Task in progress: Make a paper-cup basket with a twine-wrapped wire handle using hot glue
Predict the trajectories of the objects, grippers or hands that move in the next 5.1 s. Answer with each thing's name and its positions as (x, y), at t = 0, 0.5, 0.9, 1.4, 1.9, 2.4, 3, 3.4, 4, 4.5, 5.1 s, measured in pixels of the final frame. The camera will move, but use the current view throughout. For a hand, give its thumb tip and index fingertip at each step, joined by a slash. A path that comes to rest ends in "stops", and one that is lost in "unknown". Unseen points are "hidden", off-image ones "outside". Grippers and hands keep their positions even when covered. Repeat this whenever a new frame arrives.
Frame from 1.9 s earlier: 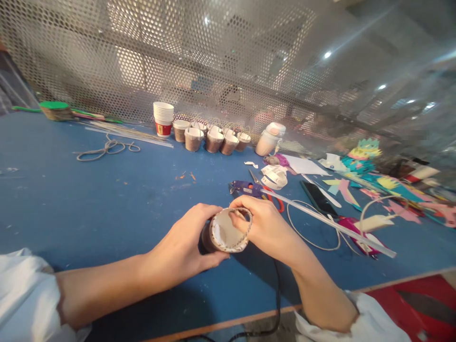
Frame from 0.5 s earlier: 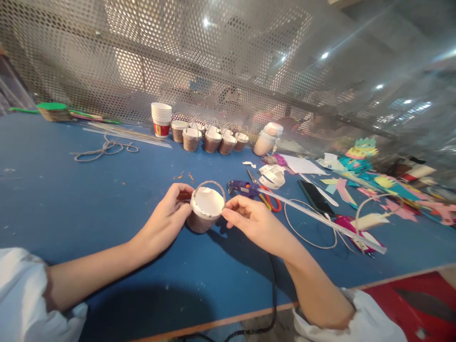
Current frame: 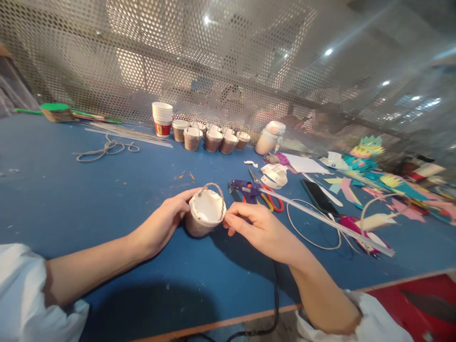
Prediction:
brown paper-cup basket with twine handle: (205, 213) (214, 232) (219, 236) (219, 236) (220, 236) (221, 237) (220, 238) (219, 238) (222, 238) (222, 236) (219, 238)
left hand: (193, 207)/(211, 192) (203, 227)/(217, 200) (206, 234)/(220, 199) (204, 233)/(220, 199) (207, 233)/(221, 200) (208, 234)/(220, 199) (207, 232)/(219, 199) (205, 232)/(218, 199) (211, 232)/(220, 200) (207, 224)/(218, 199) (215, 264)/(223, 216)
right hand: (226, 216)/(227, 231) (231, 207)/(232, 212) (220, 222)/(215, 218) (223, 214)/(219, 223) (223, 218)/(220, 221) (221, 223)/(218, 220) (223, 214)/(216, 222) (226, 213)/(214, 224) (226, 219)/(214, 221) (229, 214)/(215, 219) (237, 199)/(227, 200)

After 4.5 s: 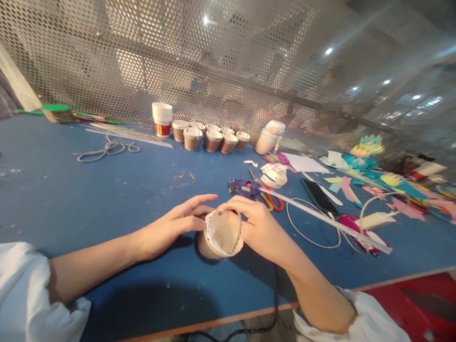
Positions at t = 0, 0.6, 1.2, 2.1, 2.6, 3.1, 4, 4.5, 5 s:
brown paper-cup basket with twine handle: (221, 235) (218, 237) (202, 205) (201, 205) (162, 167) (154, 162) (160, 158) (217, 48) (246, 127)
left hand: (206, 223)/(218, 199) (214, 262)/(223, 215) (212, 223)/(202, 193) (210, 223)/(202, 193) (176, 179)/(156, 160) (159, 190)/(150, 184) (173, 166)/(160, 153) (228, 84)/(207, 63) (248, 139)/(241, 124)
right hand: (228, 213)/(215, 218) (237, 198)/(226, 200) (207, 212)/(210, 214) (202, 221)/(210, 214) (204, 209)/(202, 200) (195, 217)/(197, 212) (210, 247)/(209, 243) (324, 147)/(318, 153) (241, 128)/(250, 120)

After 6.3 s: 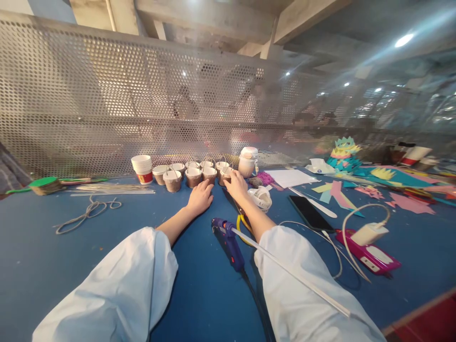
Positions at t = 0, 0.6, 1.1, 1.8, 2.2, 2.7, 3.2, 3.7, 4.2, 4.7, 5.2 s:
red and white paper cup: hidden hidden hidden hidden hidden hidden hidden hidden hidden (146, 159) (151, 137)
left hand: (211, 196)/(213, 186) (211, 193)/(213, 194) (178, 179)/(179, 183) (23, 225)/outside (29, 212)/(21, 188) (199, 239)/(199, 219) (96, 236)/(87, 234) (141, 164)/(145, 163) (142, 165)/(143, 162) (147, 160)/(144, 156) (152, 143)/(141, 137)
right hand: (226, 179)/(227, 173) (228, 174)/(225, 170) (238, 169)/(233, 168) (244, 148)/(240, 147) (239, 147)/(233, 151) (224, 151)/(222, 163) (214, 158)/(216, 169) (215, 166)/(216, 176) (211, 168)/(213, 178) (215, 168)/(217, 177) (225, 160)/(224, 169)

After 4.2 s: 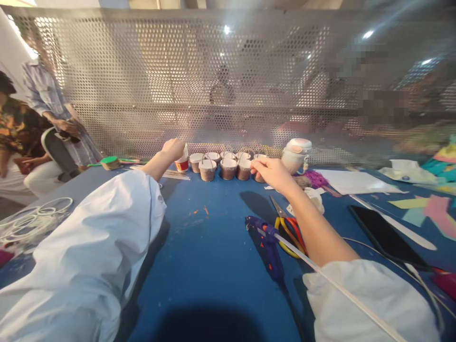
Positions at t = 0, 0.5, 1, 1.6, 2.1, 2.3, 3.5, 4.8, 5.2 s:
red and white paper cup: hidden (183, 147) (192, 126) (208, 223) stops
left hand: (180, 153)/(181, 150) (184, 148)/(182, 144) (193, 131)/(183, 125) (208, 250)/(209, 232) (203, 197)/(205, 191) (210, 187)/(209, 188) (207, 183)/(207, 193) (202, 166)/(201, 164) (203, 173)/(203, 168)
right hand: (251, 162)/(252, 173) (255, 162)/(256, 172) (269, 153)/(266, 164) (290, 147)/(282, 153) (265, 178)/(259, 169) (268, 174)/(261, 171) (252, 177)/(247, 168) (239, 186)/(233, 178) (240, 187)/(235, 181)

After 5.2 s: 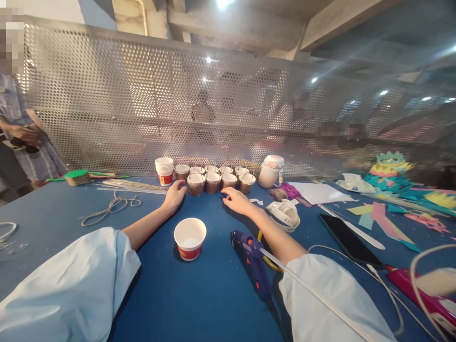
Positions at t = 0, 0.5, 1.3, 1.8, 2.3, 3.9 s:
blue hot glue gun: (252, 260) (252, 260) (252, 260) (252, 260) (248, 270) hidden
left hand: (187, 186)/(187, 181) (189, 190)/(188, 184) (166, 215)/(170, 217) (165, 225)/(168, 227) (196, 253)/(175, 211) unknown
right hand: (224, 200)/(219, 194) (224, 202)/(220, 199) (257, 202)/(254, 203) (265, 274)/(262, 269) (239, 258)/(248, 261) (179, 267)/(183, 255)

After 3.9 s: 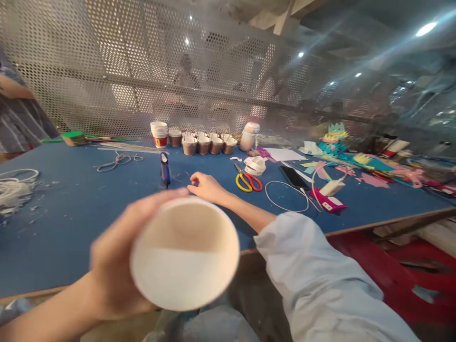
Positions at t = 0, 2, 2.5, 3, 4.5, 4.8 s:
red and white paper cup: (185, 253) (212, 181) (214, 177) (210, 182) (205, 185) (205, 186)
blue hot glue gun: (165, 170) hidden (149, 160) (154, 163) stops
right hand: (187, 188)/(188, 183) (212, 188)/(214, 169) (213, 186)/(216, 166) (209, 193)/(212, 169) (284, 171)/(297, 170) (282, 173)/(294, 169)

